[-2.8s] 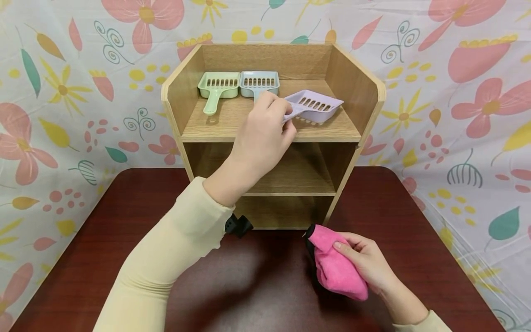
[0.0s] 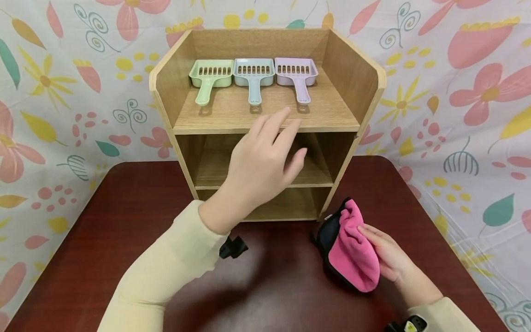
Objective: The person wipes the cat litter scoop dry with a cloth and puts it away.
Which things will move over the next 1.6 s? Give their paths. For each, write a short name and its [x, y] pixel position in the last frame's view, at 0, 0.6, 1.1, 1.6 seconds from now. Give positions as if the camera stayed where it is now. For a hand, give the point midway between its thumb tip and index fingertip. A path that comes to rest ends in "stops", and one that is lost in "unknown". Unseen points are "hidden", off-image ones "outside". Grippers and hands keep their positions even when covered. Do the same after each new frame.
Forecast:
pink cloth with black trim: [349, 247] [358, 252] [364, 253] [364, 251]
left hand: [308, 133] [280, 179] [266, 194] [255, 206]
right hand: [365, 227] [383, 224] [395, 241] [374, 227]

